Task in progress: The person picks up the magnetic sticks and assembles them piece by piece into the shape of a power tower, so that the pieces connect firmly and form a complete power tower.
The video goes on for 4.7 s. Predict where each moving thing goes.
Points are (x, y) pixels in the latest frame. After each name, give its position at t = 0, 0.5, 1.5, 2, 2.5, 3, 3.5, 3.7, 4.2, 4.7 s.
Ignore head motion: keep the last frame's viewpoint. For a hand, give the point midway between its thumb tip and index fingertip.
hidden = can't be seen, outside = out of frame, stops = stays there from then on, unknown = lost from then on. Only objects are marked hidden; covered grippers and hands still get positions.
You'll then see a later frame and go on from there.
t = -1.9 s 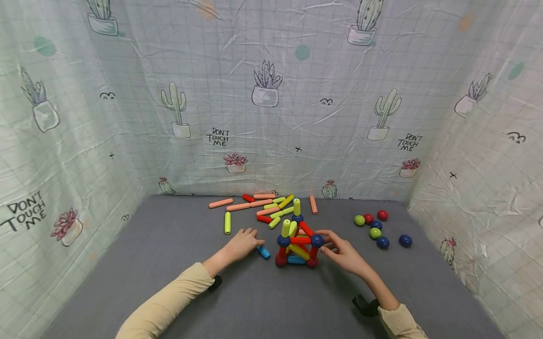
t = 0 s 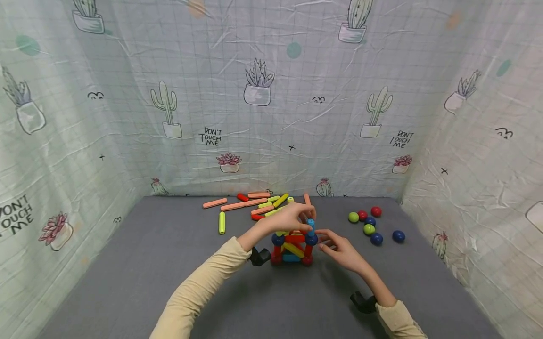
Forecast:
dark blue magnetic ball: (377, 239) (360, 226) (328, 201) (292, 192) (296, 194) stops
lime green magnetic ball: (353, 217) (353, 217) (353, 217) (353, 217) (353, 217) (351, 217) (350, 217) (351, 219) (327, 198) (281, 214)
left hand: (312, 227) (286, 224) (282, 230) stops
right hand: (315, 240) (357, 231) (323, 204) (287, 194) (291, 196) (332, 196) (348, 218) (350, 218) (325, 201) (279, 217)

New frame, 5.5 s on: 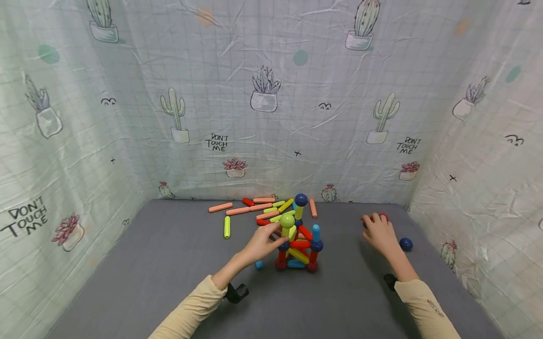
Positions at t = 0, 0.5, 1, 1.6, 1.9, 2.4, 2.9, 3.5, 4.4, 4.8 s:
lime green magnetic ball: (374, 237) (373, 237) (372, 237) (323, 216) (319, 220) stops
long lime green magnetic stick: (227, 227) (227, 227) (227, 227) (227, 227) (227, 227) (227, 227) (227, 225) (249, 218) (303, 230) (304, 233)
left hand: (288, 237) (287, 236) (287, 237) (288, 237) (287, 237) (264, 250) (227, 233) (250, 220) (299, 229) (301, 232)
right hand: (361, 225) (369, 240) (367, 235) (321, 218) (315, 223) (316, 223) (319, 223) stops

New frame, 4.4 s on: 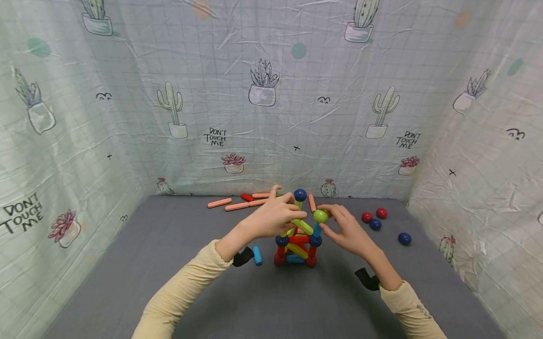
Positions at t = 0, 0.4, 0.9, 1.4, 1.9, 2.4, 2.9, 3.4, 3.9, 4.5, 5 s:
magnetic stick and ball tower: (298, 240) (298, 240) (298, 240) (297, 238) (289, 235) (283, 232) stops
short blue magnetic stick: (316, 230) (316, 230) (316, 230) (318, 231) (304, 236) (272, 231) stops
dark blue magnetic ball: (300, 195) (300, 195) (300, 195) (300, 194) (305, 196) (303, 206) stops
lime green magnetic ball: hidden hidden hidden (284, 215) (276, 204) (274, 193) stops
lime green magnetic ball: (321, 216) (321, 216) (321, 216) (322, 218) (306, 223) (272, 218) stops
long lime green magnetic stick: (302, 226) (303, 229) (301, 228) (301, 228) (289, 226) (273, 206) stops
long salmon pink magnetic stick: (312, 202) (312, 202) (312, 202) (312, 202) (312, 202) (312, 202) (312, 202) (312, 202) (311, 202) (321, 198) (303, 210)
left hand: (298, 224) (300, 227) (298, 223) (278, 240) (271, 230) (269, 214) (255, 208) (266, 218) (267, 220) (268, 220) (274, 219)
right hand: (317, 220) (320, 219) (316, 220) (317, 232) (305, 246) (278, 248) (310, 225) (319, 207) (310, 212) (325, 203) (304, 212)

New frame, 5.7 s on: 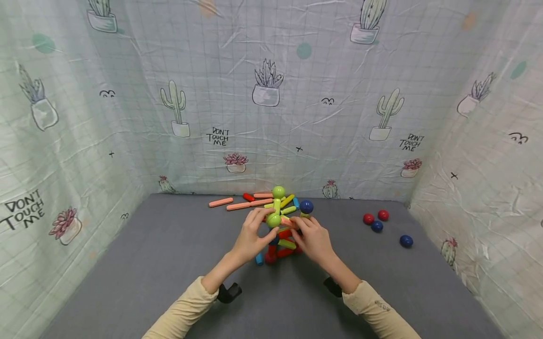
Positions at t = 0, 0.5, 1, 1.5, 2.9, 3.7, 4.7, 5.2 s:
magnetic stick and ball tower: (284, 233) (284, 233) (285, 231) (264, 228) (252, 228) stops
short blue magnetic stick: (275, 230) (275, 230) (273, 230) (247, 215) (249, 201) stops
dark blue magnetic ball: (306, 206) (306, 206) (306, 207) (277, 216) (236, 212) stops
lime green magnetic ball: (278, 192) (278, 192) (279, 191) (278, 191) (270, 204) stops
lime green magnetic ball: (273, 219) (273, 219) (274, 217) (247, 202) (246, 188) stops
long lime green magnetic stick: (277, 206) (277, 206) (276, 205) (266, 204) (256, 208) stops
long salmon pink magnetic stick: (289, 222) (292, 223) (290, 223) (262, 220) (243, 206) stops
long salmon pink magnetic stick: (308, 232) (308, 232) (308, 232) (308, 232) (295, 232) (298, 226) (252, 224) (251, 218)
left hand: (275, 221) (274, 221) (271, 238) (246, 222) (238, 209) stops
right hand: (289, 227) (292, 227) (302, 226) (277, 238) (297, 231) (299, 231) (253, 227) (250, 223)

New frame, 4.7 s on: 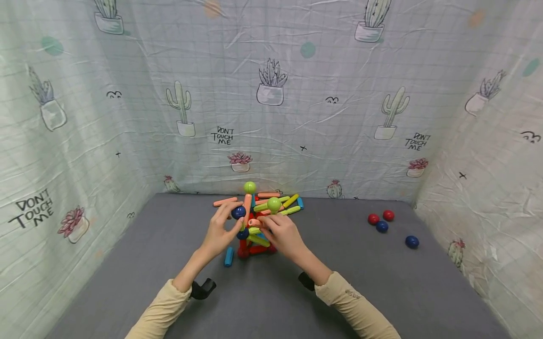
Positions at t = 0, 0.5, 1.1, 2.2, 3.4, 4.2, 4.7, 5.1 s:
short blue magnetic stick: (253, 201) (253, 201) (253, 201) (253, 201) hidden (255, 198) (271, 210) (270, 216)
short blue magnetic stick: (229, 256) (229, 256) (229, 256) (223, 243) (262, 203) (258, 205) (243, 205) (240, 201)
dark blue magnetic ball: (239, 212) (239, 212) (239, 212) (239, 212) hidden (240, 209) (238, 195) (243, 190)
lime green magnetic ball: (274, 204) (274, 204) (274, 204) (274, 204) (274, 204) (275, 203) (249, 218) (236, 215)
lime green magnetic ball: (250, 187) (250, 187) (250, 187) (250, 187) (250, 187) (252, 187) (271, 197) (270, 202)
long lime green magnetic stick: (260, 207) (260, 207) (260, 207) (260, 207) hidden hidden (261, 219) (255, 222)
long salmon pink magnetic stick: (256, 223) (255, 218) (257, 218) (260, 219) (260, 219) (259, 219) (239, 211) hidden
left hand: (241, 212) (243, 212) (238, 214) (221, 245) (260, 206) (241, 229) (235, 215) (234, 209)
right hand: (257, 226) (254, 222) (258, 225) (275, 214) (275, 210) (273, 226) (255, 248) (249, 250)

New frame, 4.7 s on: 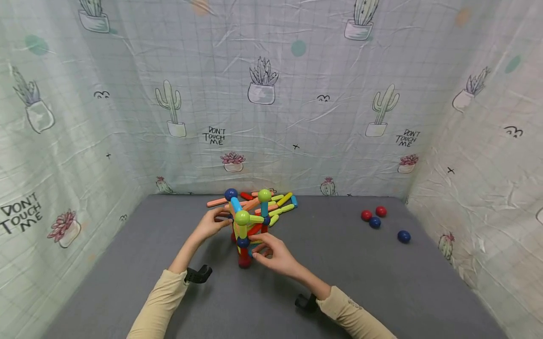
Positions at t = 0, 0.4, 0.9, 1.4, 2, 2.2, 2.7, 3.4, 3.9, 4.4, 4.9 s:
short blue magnetic stick: (265, 209) (264, 215) (264, 214) (264, 214) (264, 214) (264, 214) hidden hidden (263, 214) (258, 225) (224, 234)
dark blue magnetic ball: (231, 195) (236, 190) (235, 189) (235, 189) (235, 189) (235, 189) (235, 189) (235, 189) (236, 188) (246, 189) (258, 209)
lime green magnetic ball: (243, 218) (230, 215) (230, 214) (230, 214) (230, 214) (230, 214) (230, 214) (230, 214) (229, 213) (222, 207) (231, 194)
lime green magnetic ball: (265, 196) (264, 201) (264, 201) (264, 201) (264, 201) (264, 201) hidden hidden (263, 201) (258, 211) (223, 221)
long lime green magnetic stick: (255, 218) (249, 221) (248, 220) (248, 220) (248, 220) (248, 220) (248, 220) (248, 220) (248, 219) (241, 222) hidden
long salmon pink magnetic stick: (250, 204) (249, 208) (249, 207) (249, 207) (249, 207) (249, 207) hidden hidden hidden hidden (243, 226)
short lime green magnetic stick: (274, 219) (274, 219) (274, 219) (273, 220) (280, 221) (283, 199) (246, 205) (244, 206) (247, 206) (240, 207) (228, 205)
left hand: (229, 215) (228, 209) (222, 202) (231, 215) (232, 216) (232, 216) (231, 215) (232, 214) (230, 223) (224, 229) (223, 215)
right hand: (249, 248) (243, 250) (276, 220) (272, 223) (279, 223) (278, 202) (246, 208) (243, 210) (260, 208) (259, 233) (236, 259)

